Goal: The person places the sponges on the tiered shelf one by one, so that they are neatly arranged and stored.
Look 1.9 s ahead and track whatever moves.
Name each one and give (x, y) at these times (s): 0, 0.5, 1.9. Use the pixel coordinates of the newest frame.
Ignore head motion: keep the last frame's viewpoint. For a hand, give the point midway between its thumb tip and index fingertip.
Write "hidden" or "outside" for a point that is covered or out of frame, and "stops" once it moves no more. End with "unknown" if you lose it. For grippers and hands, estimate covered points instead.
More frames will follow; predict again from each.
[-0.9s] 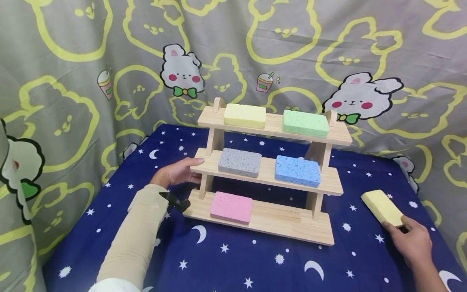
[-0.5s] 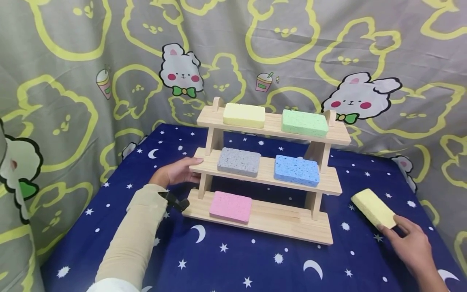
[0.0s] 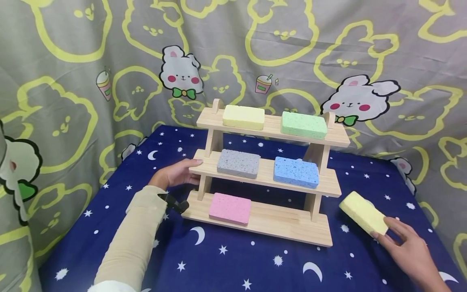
yellow sponge: (364, 214) (357, 219) (300, 221)
right hand: (383, 227) (375, 233) (316, 229)

